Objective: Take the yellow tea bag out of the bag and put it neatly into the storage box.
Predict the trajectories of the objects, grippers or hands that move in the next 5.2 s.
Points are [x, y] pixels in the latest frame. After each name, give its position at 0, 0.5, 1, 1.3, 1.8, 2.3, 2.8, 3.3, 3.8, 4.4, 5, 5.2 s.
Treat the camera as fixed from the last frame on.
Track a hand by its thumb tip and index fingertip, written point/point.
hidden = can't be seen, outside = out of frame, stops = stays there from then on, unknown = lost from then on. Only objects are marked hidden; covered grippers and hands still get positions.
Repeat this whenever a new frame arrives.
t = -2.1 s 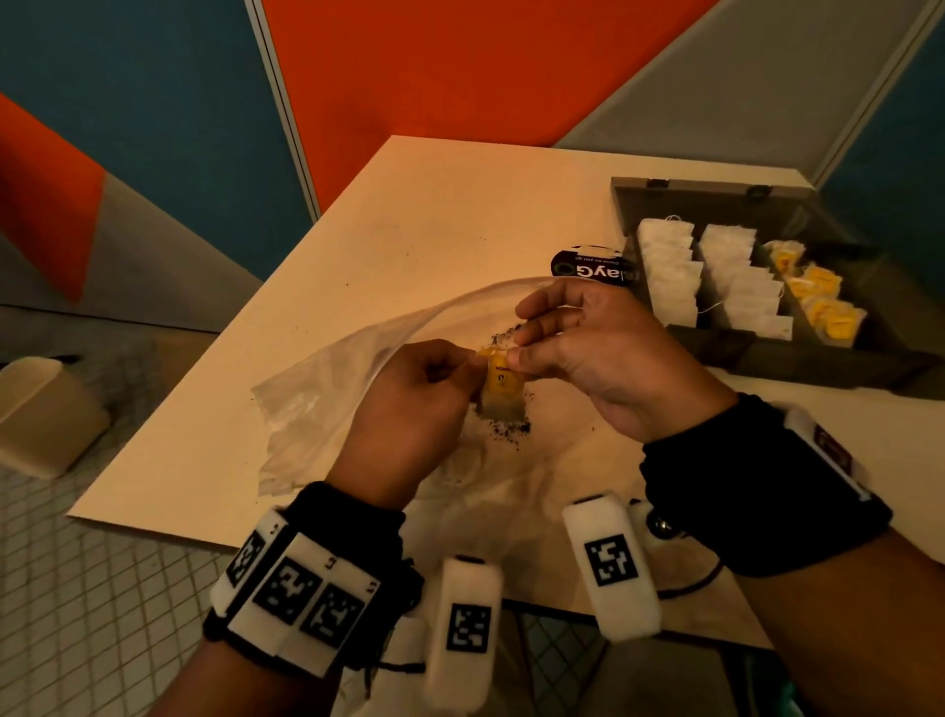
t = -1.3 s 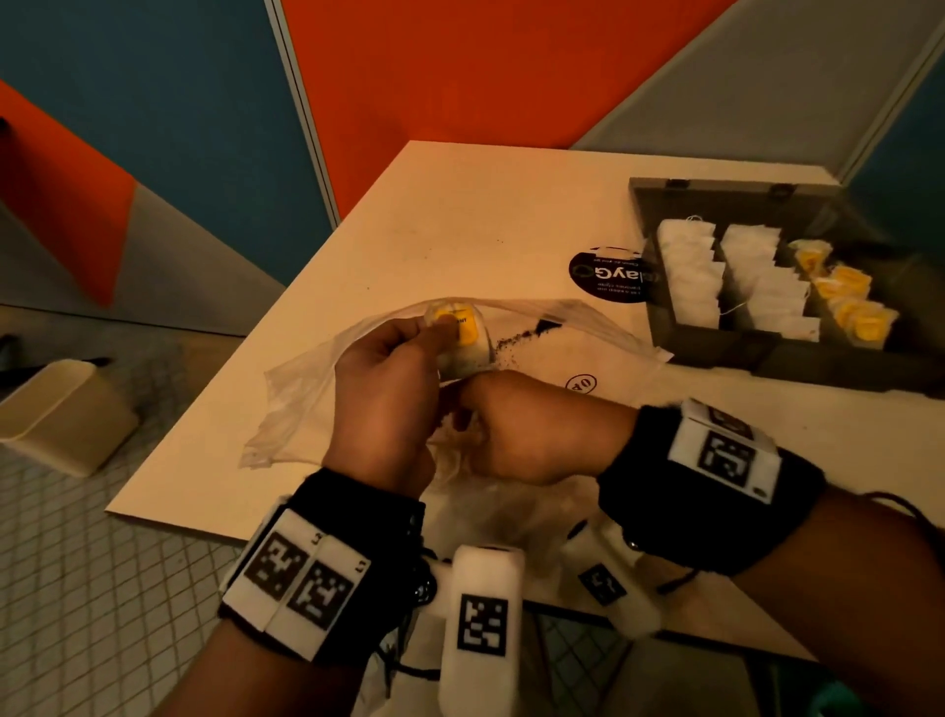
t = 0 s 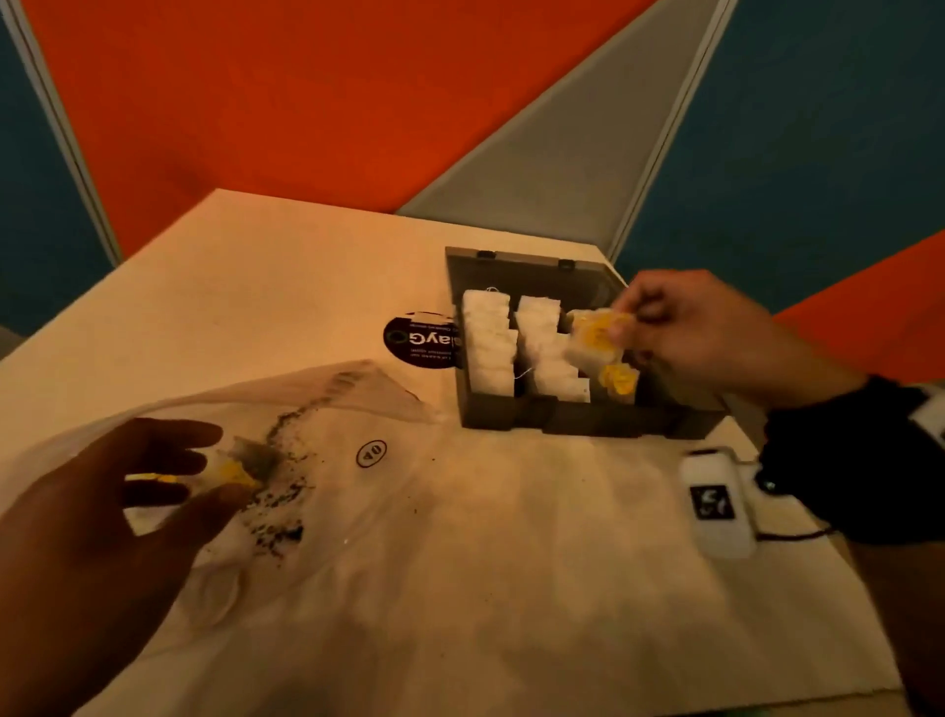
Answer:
clear plastic zip bag: [187, 496] [222, 480] [221, 493] [215, 501] [240, 503] [210, 459] stops
yellow-tagged tea bag: [595, 340] [622, 390] stops
yellow-tagged tea bag: [236, 466] [236, 466] [236, 466] [226, 494] [218, 483] [210, 471] [168, 450] [127, 422] [103, 444] [150, 445] [235, 528] [221, 520]
yellow-tagged tea bag: [211, 594] [211, 594] [211, 594] [211, 594] [211, 594] [211, 594] [211, 594] [211, 594] [187, 491] [199, 466] [130, 462] [130, 462]
right hand: [601, 328]/[605, 326] [623, 390]/[617, 389] [273, 554]/[258, 535] [231, 465]/[243, 467] [244, 462]/[245, 473] [218, 458]/[208, 460] [225, 443]/[213, 428] [176, 559]/[100, 543] [188, 481]/[209, 510] [202, 466]/[220, 458] [151, 425]/[150, 430] [119, 450]/[173, 455]

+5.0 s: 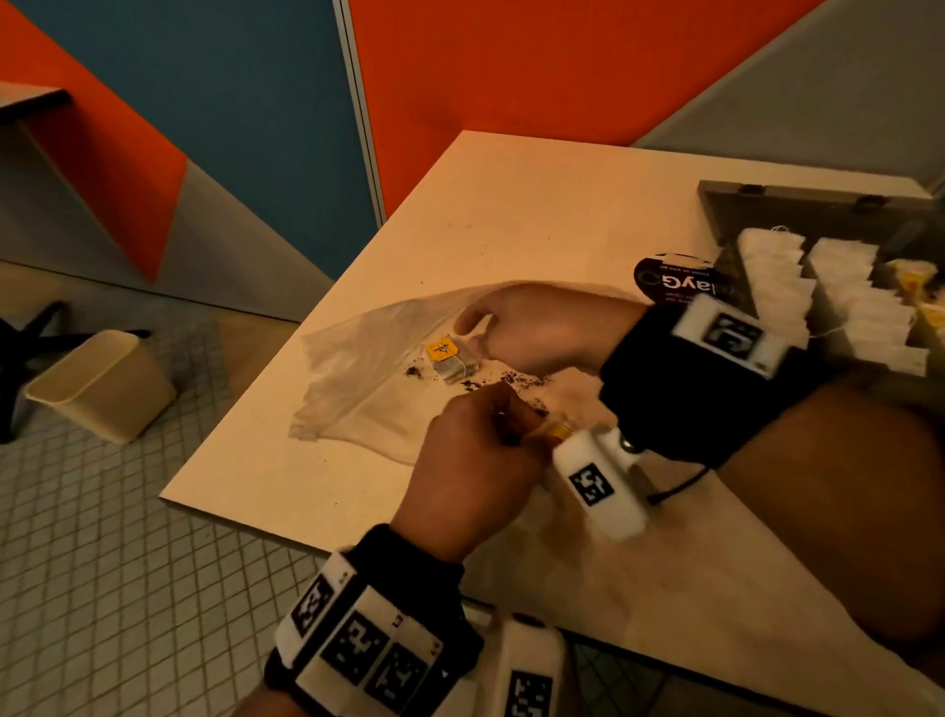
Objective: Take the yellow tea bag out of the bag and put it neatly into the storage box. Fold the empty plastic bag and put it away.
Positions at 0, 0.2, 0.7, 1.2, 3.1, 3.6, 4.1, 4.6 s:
clear plastic zip bag: [465, 370] [465, 370] [465, 370] [465, 370] [465, 370] [465, 370] [463, 399] [454, 390]
yellow-tagged tea bag: [555, 430] [544, 420] [518, 396] [494, 375] hidden hidden outside outside
yellow-tagged tea bag: [449, 359] [449, 359] [451, 354] [530, 390] hidden hidden outside outside
left hand: [563, 430]/[542, 440] [524, 440]/[522, 433] [520, 412]/[507, 420] [497, 371]/[489, 378] unknown
right hand: [471, 332]/[461, 337] [439, 349]/[478, 360] [450, 366]/[466, 362] [536, 411]/[556, 396] unknown

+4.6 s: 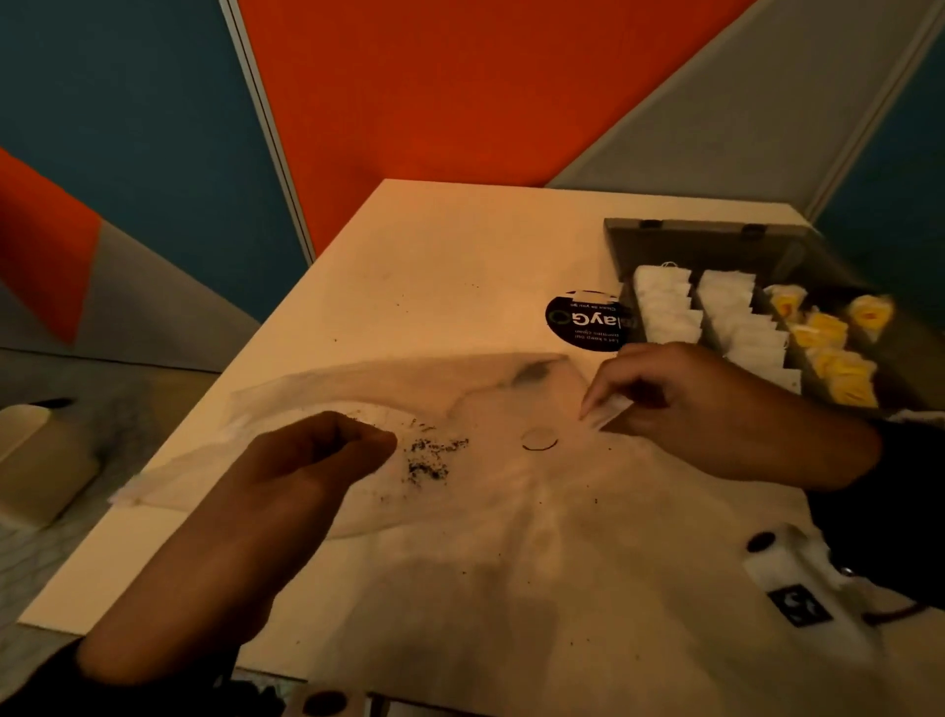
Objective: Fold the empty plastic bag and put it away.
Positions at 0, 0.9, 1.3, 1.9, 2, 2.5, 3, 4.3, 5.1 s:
clear plastic zip bag: [376, 446] [582, 439] hidden hidden hidden [681, 452] [634, 465] [666, 377] [675, 409]
left hand: [393, 428]/[405, 443] outside unknown
right hand: [587, 423]/[573, 419] [936, 435]/[854, 453] unknown

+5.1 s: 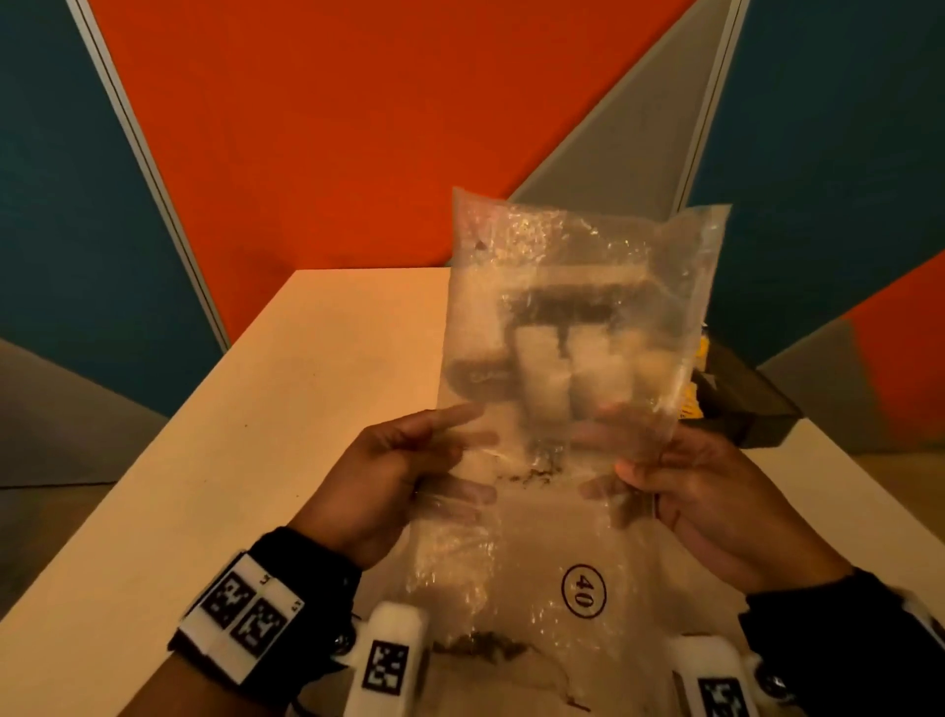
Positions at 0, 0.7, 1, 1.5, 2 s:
clear plastic zip bag: [561, 444] [548, 612] [513, 558] [494, 514] [540, 512]
left hand: [454, 457]/[482, 420] [497, 576]/[497, 546] [450, 533]/[449, 516] [443, 519]/[450, 504] [452, 566]/[486, 515]
right hand: [615, 467]/[589, 415] [610, 491]/[590, 486] [690, 459]/[614, 429] [557, 545]/[554, 506] [622, 556]/[606, 493]

